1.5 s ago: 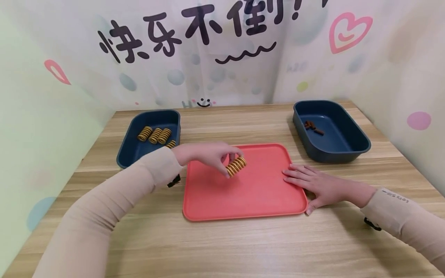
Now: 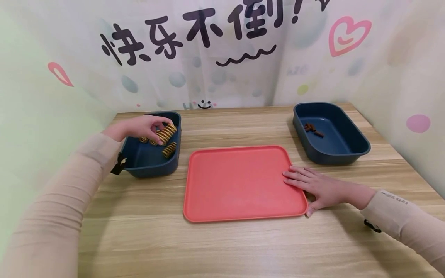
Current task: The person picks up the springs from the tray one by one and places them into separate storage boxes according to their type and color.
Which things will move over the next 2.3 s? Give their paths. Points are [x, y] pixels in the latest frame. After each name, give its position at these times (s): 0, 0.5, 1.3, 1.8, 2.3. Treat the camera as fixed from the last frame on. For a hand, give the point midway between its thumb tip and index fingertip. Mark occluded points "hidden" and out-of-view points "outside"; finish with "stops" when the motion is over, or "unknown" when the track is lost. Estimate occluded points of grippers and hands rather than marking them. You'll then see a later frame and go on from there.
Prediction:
yellow coil spring: [166, 134] [159, 137] [153, 144] [158, 145] [160, 147]
left hand: [168, 135] [161, 137] [154, 145] [158, 146] [161, 147]

